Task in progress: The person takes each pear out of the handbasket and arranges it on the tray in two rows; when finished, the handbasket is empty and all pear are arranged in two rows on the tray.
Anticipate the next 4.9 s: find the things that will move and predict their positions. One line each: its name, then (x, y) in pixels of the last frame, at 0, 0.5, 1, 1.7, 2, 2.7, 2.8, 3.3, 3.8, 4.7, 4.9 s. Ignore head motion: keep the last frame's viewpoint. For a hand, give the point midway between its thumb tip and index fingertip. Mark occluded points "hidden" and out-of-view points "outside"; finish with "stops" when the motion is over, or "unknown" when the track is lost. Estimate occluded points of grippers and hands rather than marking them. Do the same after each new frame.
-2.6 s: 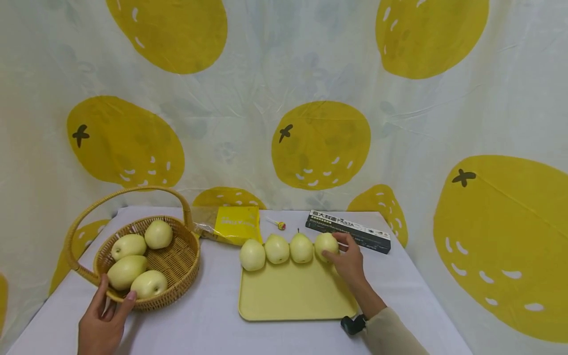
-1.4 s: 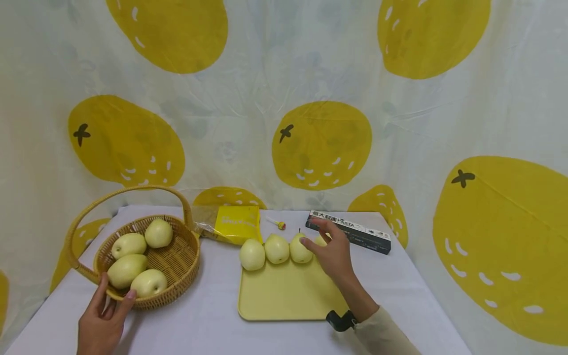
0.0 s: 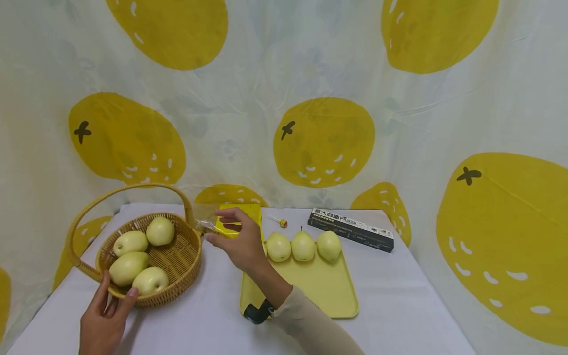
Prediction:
pale yellow pear: (151, 281) (151, 281) (151, 281) (151, 280) (150, 281) (149, 278) (148, 277) (147, 265) (162, 262) (210, 265) (224, 267)
right hand: (213, 225) (190, 236) (168, 254) (155, 270) (150, 277) (147, 276) (148, 274) (152, 260) (169, 257) (217, 264) (230, 266)

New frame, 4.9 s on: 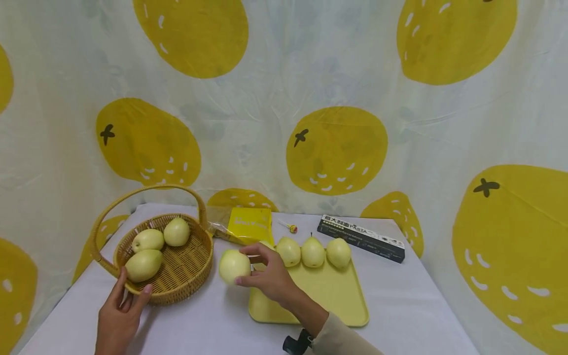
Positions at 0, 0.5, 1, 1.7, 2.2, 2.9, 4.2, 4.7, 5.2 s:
pale yellow pear: (235, 268) (253, 279) (259, 286) (264, 289) stops
right hand: (241, 267) (260, 277) (265, 286) (269, 287) (265, 275) (218, 260) (165, 251) (155, 246) (150, 259)

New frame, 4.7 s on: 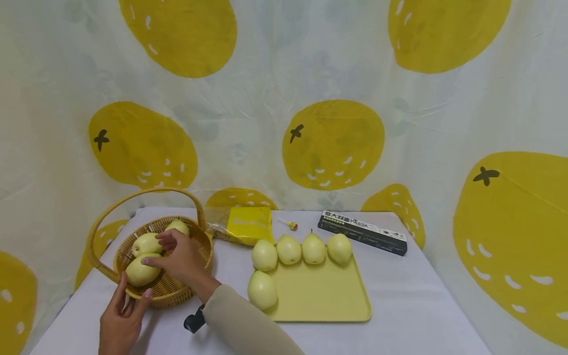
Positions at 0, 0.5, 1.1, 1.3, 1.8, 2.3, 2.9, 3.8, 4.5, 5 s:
pale yellow pear: (144, 269) (144, 268) (147, 274) (147, 276) (146, 275) (150, 278) (148, 261) (176, 255) (226, 259) (258, 265)
right hand: (154, 250) (150, 262) (153, 272) (154, 274) (153, 274) (150, 277) (149, 260) (179, 254) (232, 257) (265, 262)

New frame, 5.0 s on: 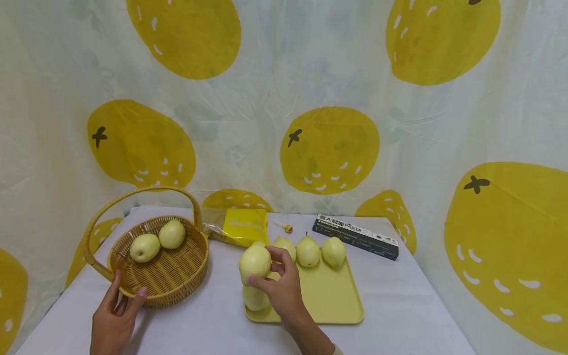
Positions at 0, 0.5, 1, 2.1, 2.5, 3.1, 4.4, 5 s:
pale yellow pear: (255, 265) (281, 271) (285, 284) (286, 277) (287, 275) (280, 277) stops
right hand: (261, 262) (287, 270) (289, 284) (292, 272) (293, 273) (292, 277) (235, 237) (199, 235)

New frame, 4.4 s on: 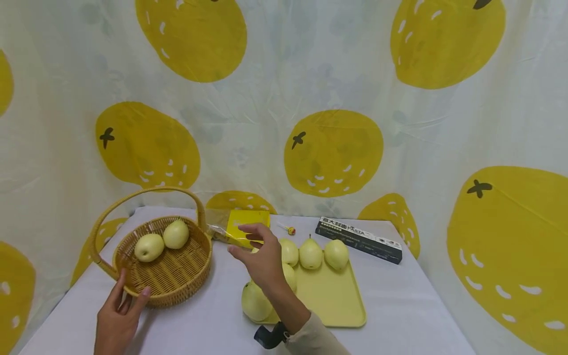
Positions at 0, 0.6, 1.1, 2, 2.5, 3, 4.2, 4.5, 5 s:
right hand: (238, 237) (203, 235) (180, 238) (175, 235) (175, 240) (173, 242) (166, 241) (168, 237) (179, 238)

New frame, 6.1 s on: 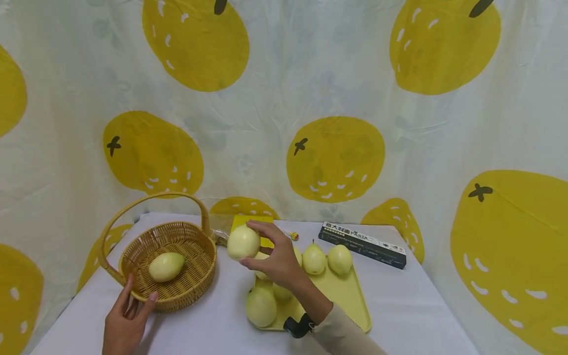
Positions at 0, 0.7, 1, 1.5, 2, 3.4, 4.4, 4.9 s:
pale yellow pear: (243, 244) (289, 255) (303, 263) (315, 278) (316, 288) stops
right hand: (248, 243) (295, 255) (309, 261) (321, 277) (321, 286) (316, 265) (251, 239) (214, 235)

